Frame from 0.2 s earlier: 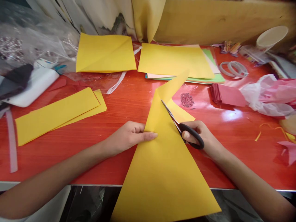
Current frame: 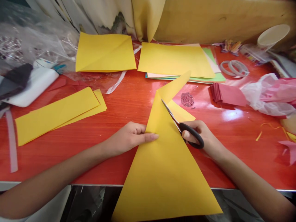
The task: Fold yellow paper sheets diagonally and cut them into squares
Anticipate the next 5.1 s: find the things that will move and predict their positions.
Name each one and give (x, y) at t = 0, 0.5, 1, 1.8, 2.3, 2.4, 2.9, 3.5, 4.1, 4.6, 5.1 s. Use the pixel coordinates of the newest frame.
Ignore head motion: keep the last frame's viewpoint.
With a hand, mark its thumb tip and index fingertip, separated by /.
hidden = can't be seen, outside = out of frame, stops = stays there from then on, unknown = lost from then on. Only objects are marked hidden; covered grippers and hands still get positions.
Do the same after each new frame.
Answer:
black-handled scissors: (181, 126) (181, 127) (180, 127) (193, 113) (193, 110) (187, 111) (185, 113) (184, 114) (184, 117) (186, 117) (187, 119)
yellow paper triangle: (164, 171) (165, 174) (166, 176) (150, 133) (150, 129) (147, 126) (145, 127) (146, 127) (143, 131) stops
second yellow paper triangle: (172, 96) (172, 100) (171, 104) (159, 95) stops
left hand: (159, 136)/(160, 142) (162, 140)/(164, 147) (163, 144)/(167, 150) (142, 109)/(146, 113) (153, 129)/(148, 102) (163, 149)/(158, 113) (163, 152)/(159, 116) (157, 142)/(158, 119) (154, 143)/(161, 125) (154, 140)/(161, 121) (156, 141)/(160, 119)
right hand: (179, 133)/(184, 144) (180, 133)/(183, 145) (178, 133)/(183, 144) (174, 128)/(178, 123) (174, 122)/(179, 118) (171, 123)/(177, 122) (169, 122)/(176, 125) (169, 123)/(178, 128) (168, 127)/(176, 129) (169, 129)/(176, 133) (168, 130)/(175, 132)

